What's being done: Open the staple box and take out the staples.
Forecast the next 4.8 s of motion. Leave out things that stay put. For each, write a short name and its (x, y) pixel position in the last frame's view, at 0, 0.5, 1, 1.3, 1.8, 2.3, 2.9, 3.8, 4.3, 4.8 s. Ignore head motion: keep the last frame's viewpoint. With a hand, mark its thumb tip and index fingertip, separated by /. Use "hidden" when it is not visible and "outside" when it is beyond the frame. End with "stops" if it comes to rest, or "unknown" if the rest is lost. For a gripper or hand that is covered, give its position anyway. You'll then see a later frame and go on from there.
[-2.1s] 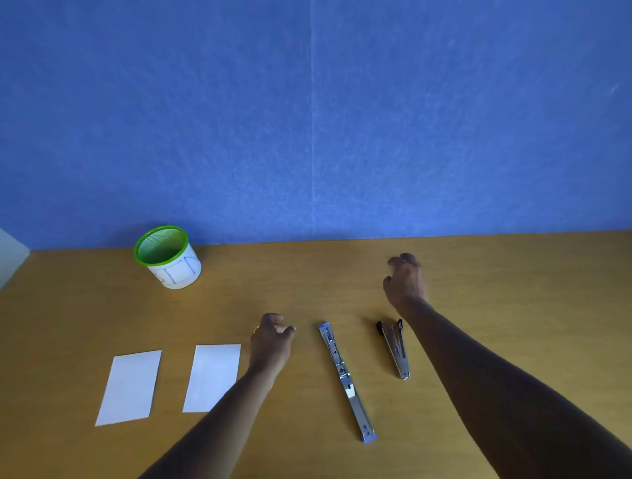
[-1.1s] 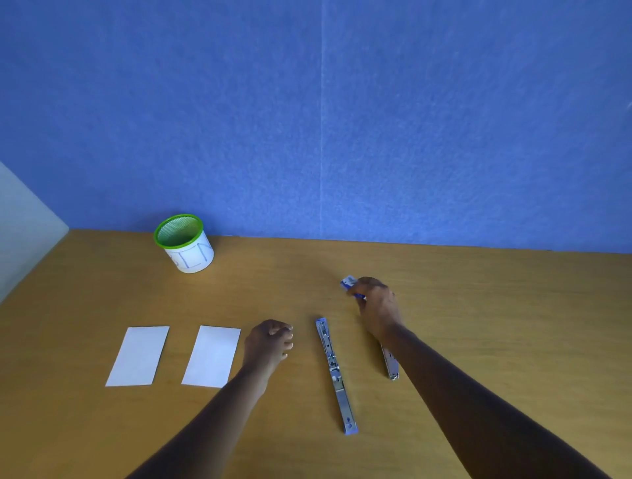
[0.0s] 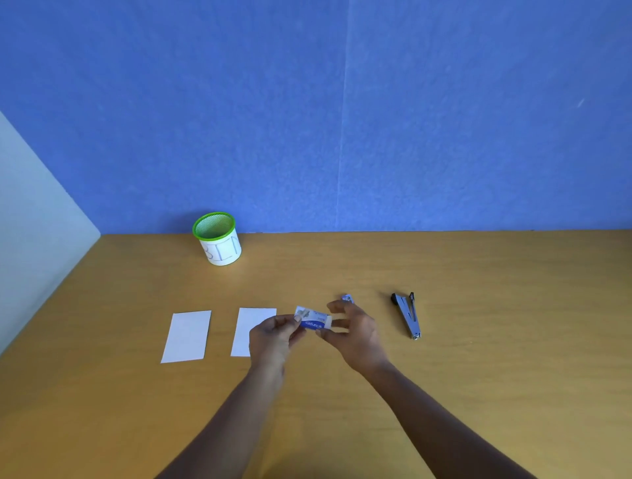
small blue and white staple box: (313, 319) (308, 322) (305, 323) (305, 325) (309, 326) (308, 327) (307, 329) (308, 331) (308, 346) (306, 355)
strip of metal staples: hidden hidden hidden hidden hidden hidden (331, 320) (328, 323) (337, 332) (331, 349)
left hand: (298, 316)/(299, 320) (291, 320)/(295, 319) (290, 322)/(293, 321) (291, 326)/(293, 325) (298, 327)/(299, 325) (296, 329)/(298, 327) (294, 331)/(294, 329) (294, 334)/(296, 332) (291, 345)/(290, 344) (289, 353)/(286, 351)
right hand: (317, 329)/(325, 306) (328, 331)/(322, 318) (333, 329)/(329, 328) (325, 323)/(327, 332) (325, 327)/(331, 333) (326, 329)/(333, 334) (330, 316)/(333, 321) (325, 326)/(326, 314) (336, 336)/(334, 328) (332, 357)/(330, 347)

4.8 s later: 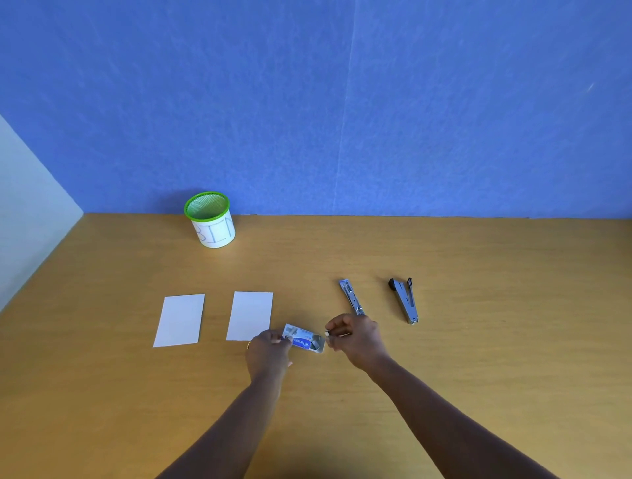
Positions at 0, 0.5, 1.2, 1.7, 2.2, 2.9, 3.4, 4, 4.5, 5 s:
strip of metal staples: (329, 334) (329, 332) (318, 333) (311, 332) (316, 332) hidden hidden hidden hidden hidden
left hand: (286, 337)/(282, 335) (283, 333)/(272, 324) (315, 339)/(320, 342) (308, 336)/(310, 339) (306, 332)/(312, 333) (289, 339)/(294, 320) (289, 342)/(293, 324) (293, 343)/(294, 325) (295, 345)/(295, 327) (297, 348)/(297, 328)
right hand: (331, 341)/(328, 332) (326, 334)/(324, 329) (322, 334)/(315, 326) (340, 329)/(331, 320) (320, 328)/(319, 329) (314, 333)/(315, 331) (325, 330)/(319, 327) (326, 338)/(324, 331) (319, 333)/(318, 330) (318, 336)/(315, 332)

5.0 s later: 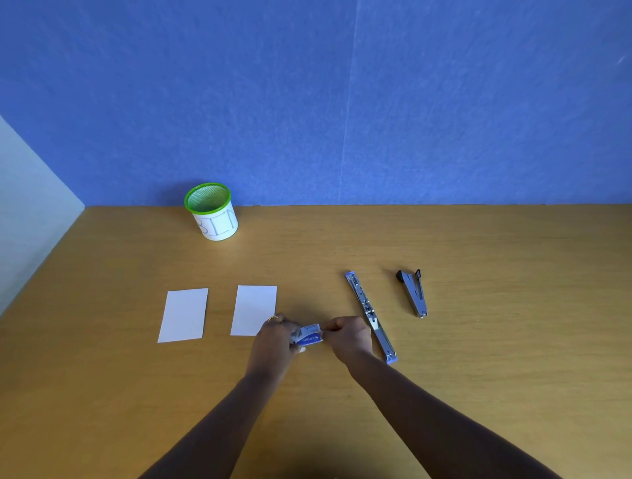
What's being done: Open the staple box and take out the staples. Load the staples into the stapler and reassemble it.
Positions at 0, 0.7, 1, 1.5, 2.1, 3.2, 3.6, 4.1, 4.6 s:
small blue and white staple box: (308, 335) (329, 302) (358, 262) (381, 246) stops
light blue and metal stapler: (371, 316) (371, 316) (371, 316) (371, 316) (368, 312) (324, 309) (320, 315) (317, 324) (307, 314)
strip of metal staples: hidden hidden hidden (337, 295) (331, 294) hidden hidden (328, 279) (321, 277)
left hand: (302, 343)/(302, 322) (327, 315)/(323, 287) (350, 298)/(328, 275) (335, 293)/(331, 294) (329, 293)/(334, 296) (316, 275)/(338, 290) (322, 276)/(335, 291) (320, 279)/(335, 294) (310, 269)/(325, 283)
right hand: (323, 330)/(320, 326) (313, 309)/(338, 293) (346, 273)/(361, 251) (377, 255)/(384, 238) (345, 291)/(364, 285) (326, 269)/(332, 263) (330, 269)/(326, 259) (331, 273)/(328, 268) (323, 274)/(328, 272)

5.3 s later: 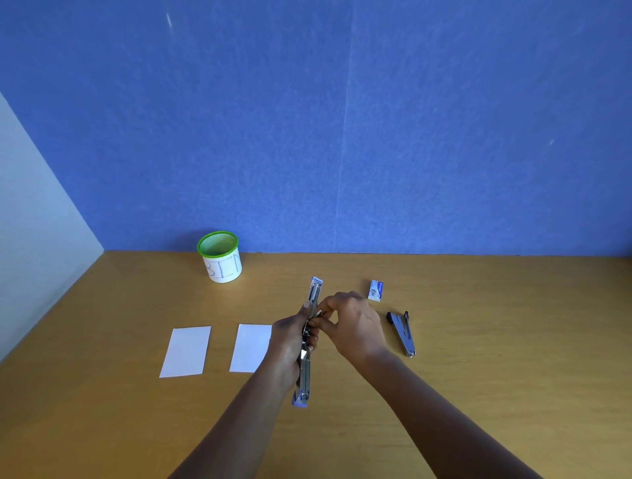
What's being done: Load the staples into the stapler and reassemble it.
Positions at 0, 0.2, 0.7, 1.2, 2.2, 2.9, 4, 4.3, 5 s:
strip of metal staples: (317, 315) (315, 316) (314, 322) (320, 317) (330, 307) (322, 307) hidden hidden hidden
left hand: (311, 302)/(324, 318) (309, 302)/(320, 322) (303, 303)/(312, 325) (307, 301)/(315, 320) (312, 298)/(327, 316) (318, 301)/(332, 321) (317, 308)/(330, 329) (318, 313)/(331, 335) (316, 310)/(328, 328)
right hand: (314, 311)/(317, 307) (312, 310)/(316, 310) (308, 313)/(313, 313) (306, 335)/(320, 338) (332, 308)/(326, 303) (329, 306)/(325, 301) (337, 315)/(320, 314) (348, 314)/(321, 312) (312, 339)/(305, 313)

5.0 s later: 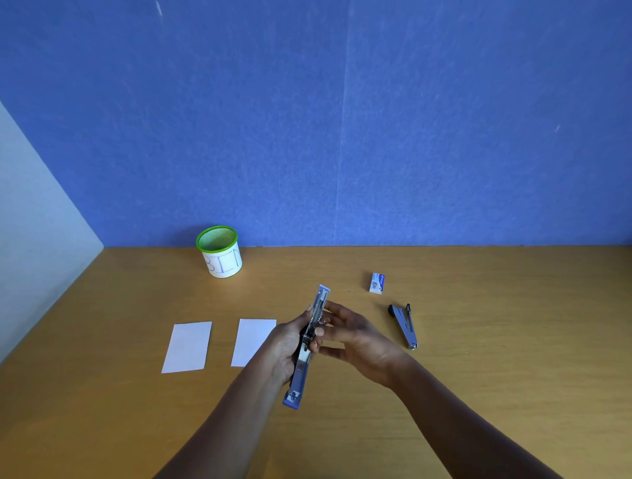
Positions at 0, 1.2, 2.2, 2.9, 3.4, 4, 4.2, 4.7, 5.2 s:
right hand: (312, 334)/(305, 308) (332, 293)/(330, 293) (324, 302)/(320, 298) (321, 303)/(326, 300) (320, 304)/(314, 305) (320, 306)/(310, 313) (322, 305)/(305, 312) (326, 302)/(326, 299) (332, 302)/(325, 302)

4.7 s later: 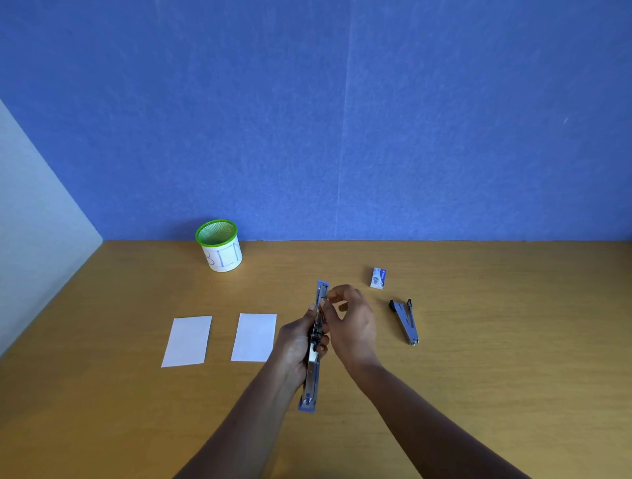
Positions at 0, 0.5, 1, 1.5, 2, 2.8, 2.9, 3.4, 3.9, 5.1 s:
light blue and metal stapler: (314, 346) (315, 350) (317, 352) (315, 352) (320, 355) (316, 351) (316, 352) (315, 345) (314, 338) (311, 313)
left hand: (319, 303)/(330, 319) (319, 306)/(331, 324) (322, 312)/(333, 328) (319, 307)/(330, 326) (319, 311)/(337, 325) (313, 307)/(332, 320) (313, 307)/(333, 320) (310, 302)/(328, 314) (318, 316)/(332, 330) (294, 299)/(325, 297)
right hand: (327, 297)/(327, 295) (333, 297)/(326, 298) (336, 305)/(327, 305) (325, 307)/(306, 311) (324, 309)/(305, 313) (318, 308)/(301, 310) (318, 307)/(301, 308) (314, 308)/(298, 305) (317, 376)/(305, 320) (304, 316)/(308, 296)

